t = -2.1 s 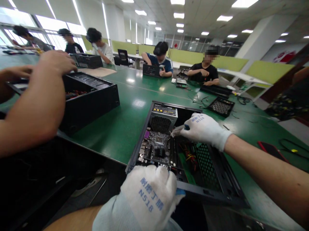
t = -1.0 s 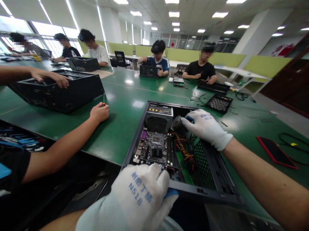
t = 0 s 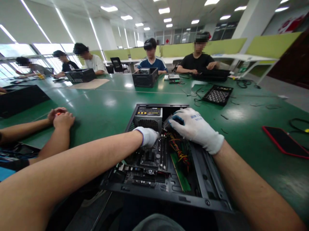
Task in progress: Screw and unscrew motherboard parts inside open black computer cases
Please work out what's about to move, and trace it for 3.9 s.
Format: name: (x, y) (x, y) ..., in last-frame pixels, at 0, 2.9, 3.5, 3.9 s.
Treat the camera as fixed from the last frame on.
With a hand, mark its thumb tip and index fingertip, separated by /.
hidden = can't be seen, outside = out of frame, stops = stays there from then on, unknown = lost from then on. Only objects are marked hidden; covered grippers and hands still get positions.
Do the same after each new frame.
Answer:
right hand: (170, 120)/(172, 123) (169, 122)/(170, 124) (173, 122)/(173, 125) (183, 124)/(181, 119)

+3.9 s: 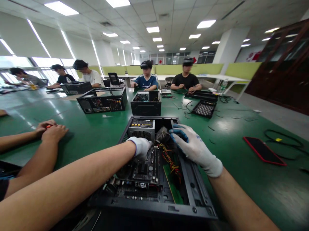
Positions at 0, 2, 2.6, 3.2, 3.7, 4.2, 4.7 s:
open black computer case with dark motherboard: (154, 166) (99, 146) (50, 128) stops
open black computer case with green motherboard: (146, 103) (146, 103) (146, 103) (146, 104) (146, 112) (149, 138) (157, 155)
left hand: (144, 162)/(151, 149) (129, 173)/(132, 170) (129, 170)/(131, 169) (129, 167)/(130, 172) (128, 169)/(131, 171) (130, 170)/(129, 176) (145, 171)/(137, 176)
right hand: (173, 135)/(171, 131) (120, 128)/(123, 122) (145, 113)/(150, 105) (148, 107)/(149, 103) (146, 117)/(151, 113) (149, 151)/(157, 149) (162, 191)/(165, 186)

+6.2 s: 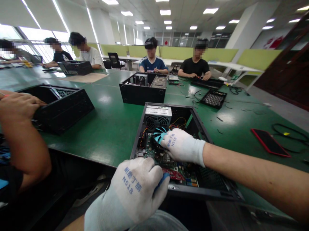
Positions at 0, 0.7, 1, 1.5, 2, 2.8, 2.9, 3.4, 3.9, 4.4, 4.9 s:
open black computer case with green motherboard: (176, 152) (176, 152) (176, 152) (176, 152) (176, 152) (176, 152) (176, 152) (176, 152) (171, 151) (164, 147) (107, 133)
blue CPU cooler fan: (162, 137) (179, 122) (178, 123) (178, 124) (177, 125) (177, 125) (177, 125) (180, 124) (108, 102) stops
left hand: (165, 175)/(158, 181) (165, 176)/(157, 182) (165, 175)/(158, 181) (163, 143)/(164, 137) (162, 146)/(163, 141) (163, 145)/(164, 140) (163, 145)/(165, 140) (163, 150)/(165, 138) (178, 144)/(171, 139) (167, 151)/(167, 150) (128, 144)/(125, 148)
right hand: (167, 151)/(167, 147) (179, 128)/(182, 128) (176, 128)/(182, 125) (185, 118)/(186, 119) (184, 114)/(185, 117) (184, 116)/(185, 118) (184, 116)/(185, 118) (185, 115)/(185, 118) (202, 129)/(200, 119) (193, 135)/(192, 120) (139, 116)/(138, 108)

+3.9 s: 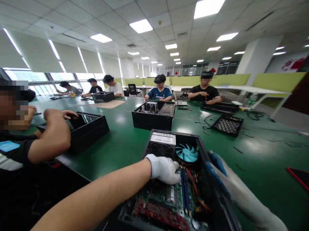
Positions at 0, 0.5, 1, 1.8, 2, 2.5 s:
open black computer case with green motherboard: (174, 186) (166, 180) (113, 159) (97, 149) (99, 145) (100, 143)
left hand: (182, 179)/(176, 170) (165, 186)/(165, 185) (128, 173)/(126, 177) (123, 159)/(122, 154) (124, 153)/(123, 150) (124, 153)/(123, 149)
right hand: (208, 163)/(206, 150) (195, 169)/(196, 151) (143, 144)/(144, 135) (146, 126)/(152, 121) (154, 122)/(158, 117) unknown

